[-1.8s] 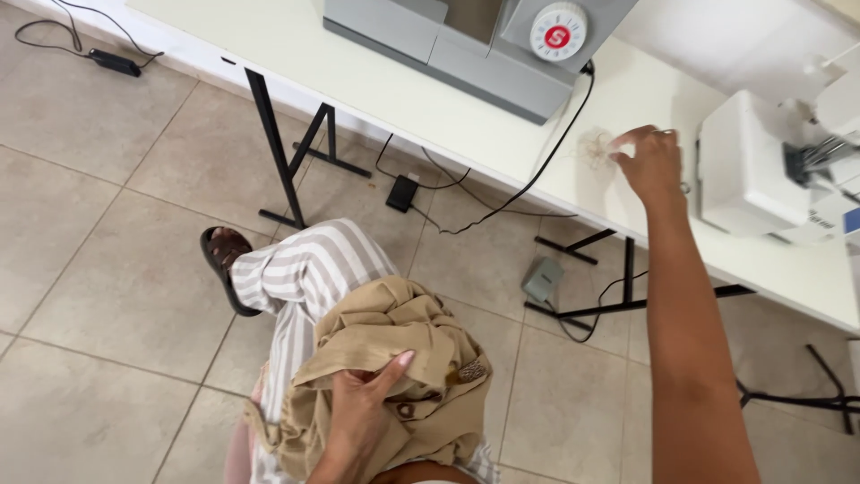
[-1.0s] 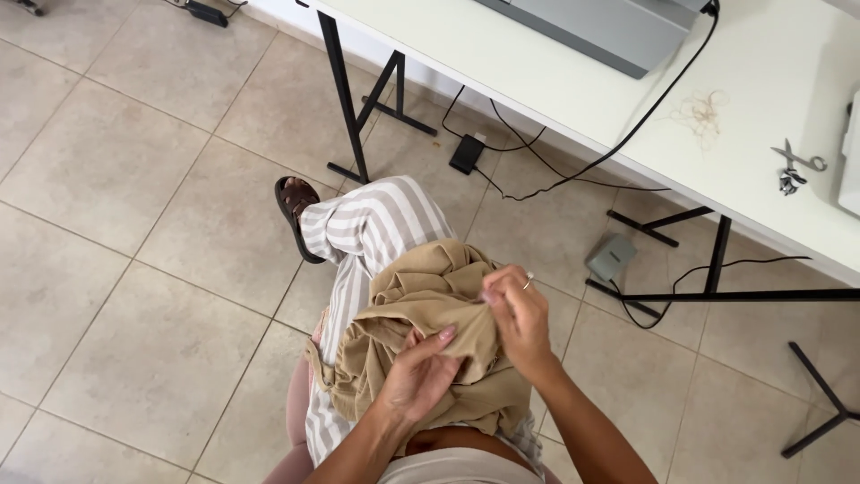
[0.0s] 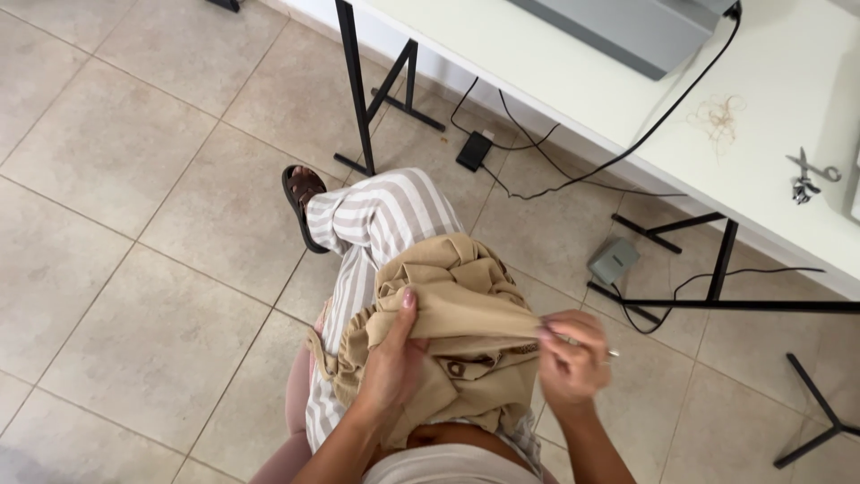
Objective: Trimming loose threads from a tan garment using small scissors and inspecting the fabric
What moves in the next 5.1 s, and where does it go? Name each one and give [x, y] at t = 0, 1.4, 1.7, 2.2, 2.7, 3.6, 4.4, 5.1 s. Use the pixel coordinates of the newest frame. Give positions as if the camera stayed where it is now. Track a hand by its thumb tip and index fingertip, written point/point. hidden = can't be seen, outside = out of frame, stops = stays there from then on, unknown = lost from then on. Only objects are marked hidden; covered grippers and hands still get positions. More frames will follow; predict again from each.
tan garment: [437, 336] [436, 308] [435, 311] [433, 313] [433, 313] [439, 306] [433, 314] [440, 313]
left hand: [410, 297]/[434, 283] [490, 329]/[491, 330] [491, 334]/[488, 344] [484, 336]/[488, 342] [484, 335]/[489, 325] [467, 343]/[467, 312] [465, 311]/[483, 307] [482, 336]/[488, 321]
right hand: [539, 323]/[544, 334] [504, 322]/[512, 310] [532, 299]/[539, 299] [519, 314]/[525, 313] [504, 315]/[508, 310] [512, 305]/[496, 312] [480, 320]/[485, 311] [500, 316]/[495, 323]

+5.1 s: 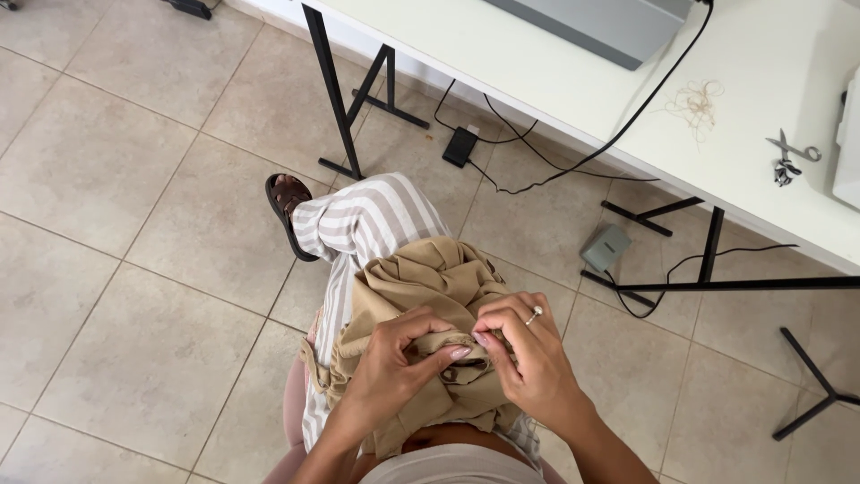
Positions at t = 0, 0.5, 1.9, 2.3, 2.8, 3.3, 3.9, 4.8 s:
small metal scissors with ribbon: [789, 153] [789, 153] [791, 150] [779, 159] [760, 223] [536, 369] [503, 406] [507, 413]
left hand: [467, 351]/[473, 334] [462, 354]/[469, 347] [460, 332]/[469, 331] [456, 339]/[465, 333] [451, 346]/[464, 342] [455, 345]/[468, 341] [461, 357]/[470, 357] [467, 366]/[468, 371]
right hand: [485, 328]/[480, 335] [478, 334]/[479, 345] [799, 164]/[811, 164] [766, 168]/[792, 176] [758, 209]/[762, 216] [545, 361]/[508, 349] [477, 456]/[499, 417] [477, 455]/[500, 422]

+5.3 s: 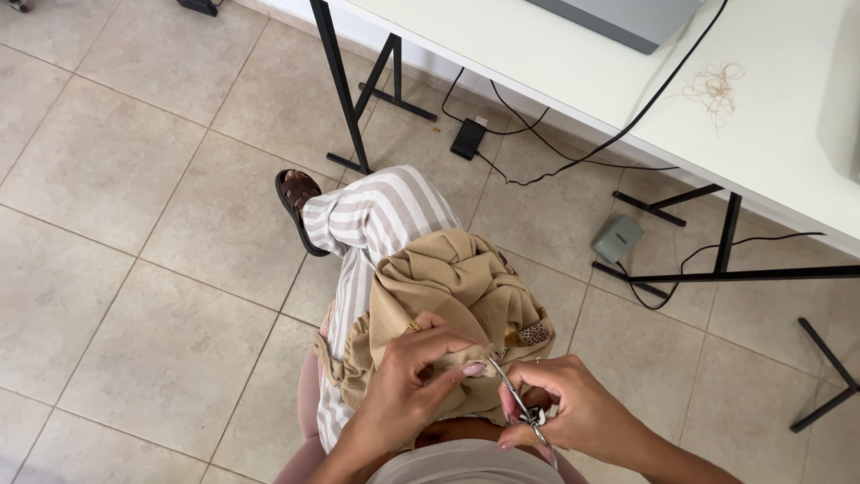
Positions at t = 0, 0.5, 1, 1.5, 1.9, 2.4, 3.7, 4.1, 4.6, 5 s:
tan garment: [441, 320] [439, 320] [436, 321] [450, 336] [445, 339] [442, 341] [420, 330] stops
small metal scissors with ribbon: [523, 406] [524, 403] [534, 377] [546, 372] [538, 343] [507, 342] [527, 349] [534, 359] [510, 424] [502, 424]
left hand: [472, 369]/[484, 349] [481, 376]/[492, 362] [475, 373]/[491, 350] [385, 326]/[398, 290] [431, 336]/[443, 320] [415, 340]/[431, 335] [458, 350]/[462, 339] [443, 347]/[440, 328] [456, 372]/[453, 358] [456, 375]/[458, 369]
right hand: [488, 443]/[513, 419] [490, 437]/[514, 420] [494, 358]/[493, 345] [517, 337]/[525, 337] [499, 333]/[513, 314] [470, 355]/[470, 334] [509, 313]/[517, 333] [507, 331]/[514, 347] outside/[473, 402] outside/[464, 409]

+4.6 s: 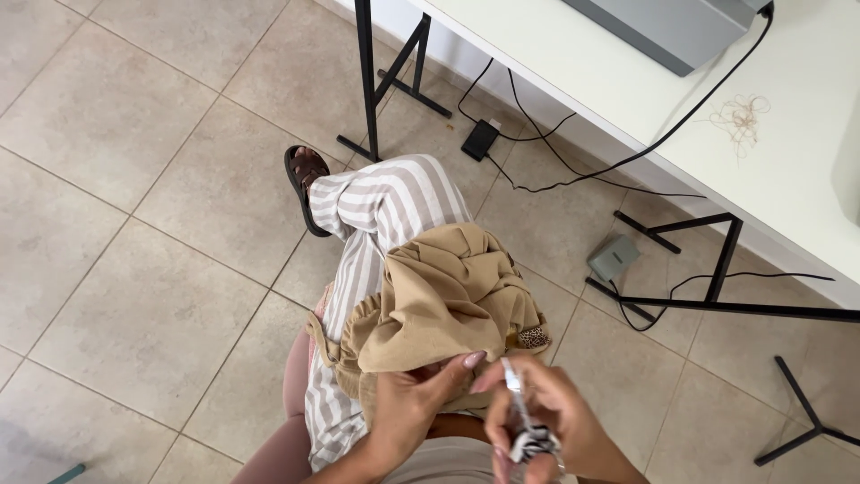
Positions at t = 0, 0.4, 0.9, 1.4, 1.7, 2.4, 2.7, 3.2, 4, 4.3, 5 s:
tan garment: [437, 320] [437, 318] [438, 318] [438, 320] [438, 319] [441, 319] [441, 320] [444, 322] [461, 313] [460, 305] [450, 309]
small metal scissors with ribbon: [524, 417] [520, 414] [526, 409] [523, 413] [524, 411] [529, 414] [529, 415] [536, 412] outside [849, 139] [818, 172]
left hand: [469, 361]/[466, 347] [470, 363]/[472, 358] [472, 364]/[472, 358] [474, 365]/[476, 357] [474, 363]/[475, 353] [472, 365]/[477, 371] [477, 364]/[476, 363] [483, 372]/[460, 341] [463, 327]/[453, 317] [451, 334]/[450, 312] [475, 316]/[477, 312]
right hand: [528, 481]/[486, 391] [515, 473]/[477, 397] [519, 470]/[481, 397] [514, 468]/[475, 397] [514, 464]/[475, 396] [521, 467]/[481, 404] [525, 465]/[481, 403] [530, 467]/[488, 403] [799, 152]/outside [793, 161]/outside [793, 189]/[749, 182]

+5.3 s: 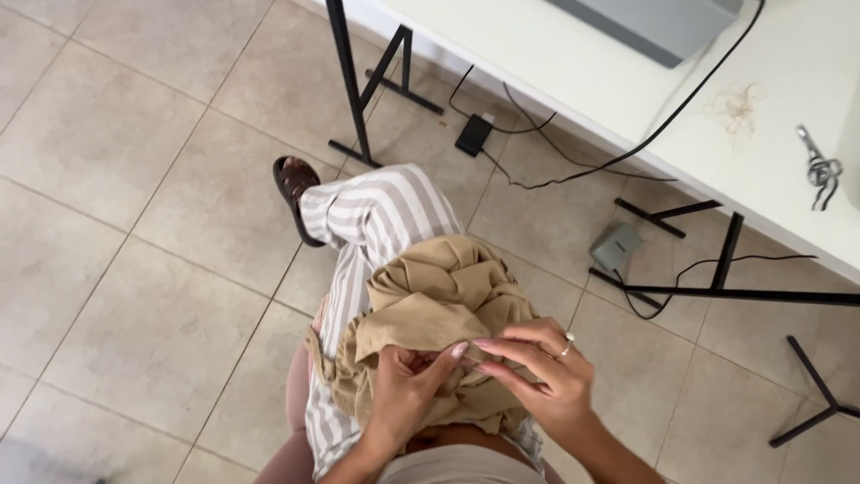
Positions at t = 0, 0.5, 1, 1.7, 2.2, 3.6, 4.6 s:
left hand: [461, 348]/[466, 374] [464, 354]/[451, 385] [454, 335]/[441, 359] [443, 332]/[446, 320] [437, 330]/[422, 355] [446, 339]/[444, 369] [443, 337]/[444, 355]
right hand: [479, 361]/[494, 342] [477, 346]/[485, 341] [469, 336]/[468, 335] [471, 331]/[471, 334] [453, 342]/[460, 348] [474, 332]/[474, 339] [474, 332]/[477, 325]

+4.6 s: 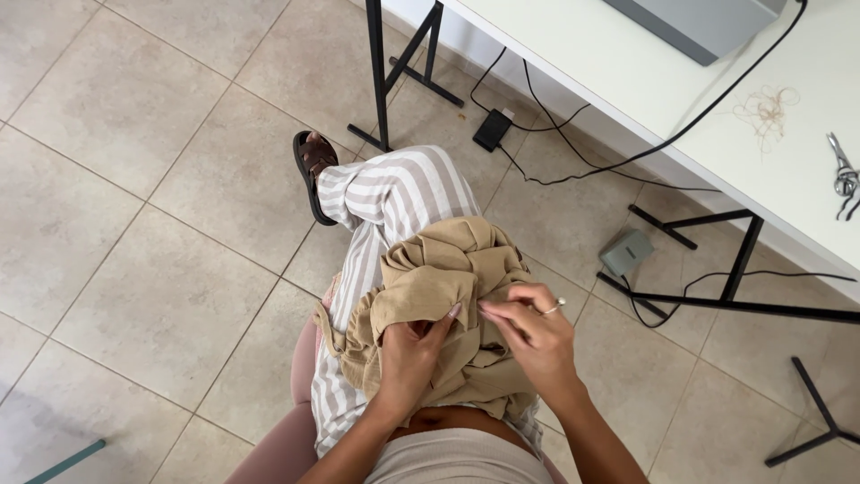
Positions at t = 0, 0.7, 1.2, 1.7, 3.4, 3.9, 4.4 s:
left hand: [455, 316]/[455, 334] [448, 311]/[442, 337] [458, 316]/[463, 331] [423, 293]/[441, 298] [412, 335]/[474, 318] [468, 325]/[470, 310] [432, 304]/[444, 319]
right hand: [487, 313]/[491, 305] [475, 313]/[473, 318] [482, 319]/[485, 323] [488, 324]/[490, 328] [498, 333]/[501, 311] [534, 328]/[529, 335] [524, 323]/[524, 329]

